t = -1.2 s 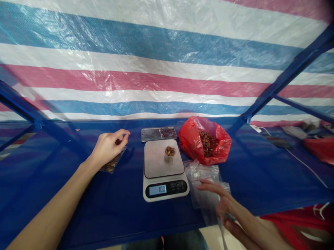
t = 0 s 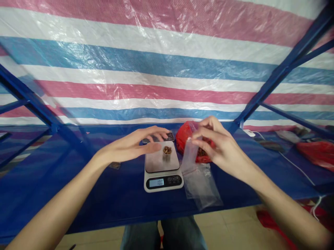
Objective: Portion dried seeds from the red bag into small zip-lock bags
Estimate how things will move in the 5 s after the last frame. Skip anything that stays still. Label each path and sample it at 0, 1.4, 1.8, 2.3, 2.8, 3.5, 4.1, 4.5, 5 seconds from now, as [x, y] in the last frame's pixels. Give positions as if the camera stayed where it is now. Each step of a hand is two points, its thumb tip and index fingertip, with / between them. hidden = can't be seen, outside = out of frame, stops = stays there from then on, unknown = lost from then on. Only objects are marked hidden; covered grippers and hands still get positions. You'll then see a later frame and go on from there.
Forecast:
small clear plastic cup: [167, 152] [167, 152] [167, 152] [167, 151] [152, 144] [148, 146] [172, 131] [184, 129] [181, 146]
small clear zip-lock bag: [190, 153] [162, 131] [139, 138] [140, 144] [145, 147] [145, 150] [142, 146] [135, 138] [136, 137]
left hand: [164, 147]/[171, 138] [158, 124]/[160, 125] [141, 137]/[141, 137] [142, 142]/[145, 140] [145, 147]/[148, 143] [148, 150]/[150, 147] [149, 145]/[149, 143] [146, 135]/[138, 134] [146, 133]/[139, 136]
right hand: [196, 141]/[192, 143] [159, 133]/[156, 136] [172, 148]/[169, 139] [165, 158]/[166, 149] [151, 151]/[149, 143] [151, 151]/[145, 146] [173, 134]/[175, 124] [183, 129]/[185, 129] [180, 150]/[182, 154]

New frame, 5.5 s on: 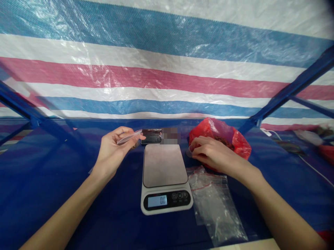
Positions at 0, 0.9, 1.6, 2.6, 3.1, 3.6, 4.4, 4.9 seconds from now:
small clear zip-lock bag: [130, 140] [161, 161] [162, 164] [166, 173] [168, 178] [171, 191] [164, 178] [107, 159]
left hand: [144, 135]/[136, 135] [174, 171]/[166, 148] [158, 148]/[158, 152] [164, 156]/[164, 159] [169, 161]/[168, 167] [169, 164]/[166, 172] [162, 160]/[150, 167] [121, 132]/[113, 133]
right hand: [191, 156]/[194, 160] [173, 145]/[175, 154] [171, 149]/[175, 158] [170, 160]/[170, 168] [167, 164]/[172, 173] [171, 167]/[174, 176] [175, 163]/[170, 171] [212, 134]/[208, 135]

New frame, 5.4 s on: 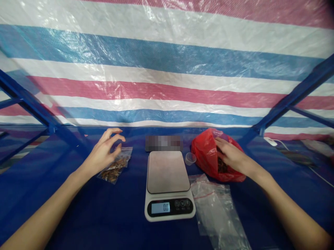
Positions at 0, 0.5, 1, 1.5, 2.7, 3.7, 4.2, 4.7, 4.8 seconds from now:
left hand: [121, 145]/[125, 142] [119, 143]/[124, 144] [119, 143]/[124, 145] [121, 143]/[124, 146] [111, 144]/[116, 150] [111, 145]/[116, 151] stops
right hand: [213, 150]/[202, 144] [222, 139]/[216, 140] [219, 141]/[217, 138] [220, 137]/[220, 135] [187, 154]/[187, 151] [191, 158]/[188, 160] [194, 152]/[192, 155] [193, 154]/[194, 152] [191, 156]/[191, 152]

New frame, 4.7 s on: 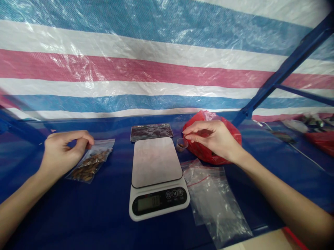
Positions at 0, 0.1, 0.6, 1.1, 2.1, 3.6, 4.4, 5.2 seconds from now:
right hand: [185, 138]/[185, 135] [183, 140]/[182, 136] [216, 143]/[207, 134] [210, 128]/[206, 131] [214, 125]/[209, 126] [184, 144]/[177, 146] [183, 143]/[173, 145] [182, 143]/[176, 145]

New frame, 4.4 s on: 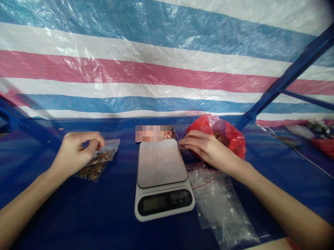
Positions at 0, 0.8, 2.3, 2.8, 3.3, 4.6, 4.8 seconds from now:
right hand: [187, 145]/[177, 146] [186, 145]/[181, 147] [218, 135]/[214, 133] [214, 135]/[212, 138] [218, 130]/[213, 131] [215, 134]/[211, 137] [217, 132]/[214, 135]

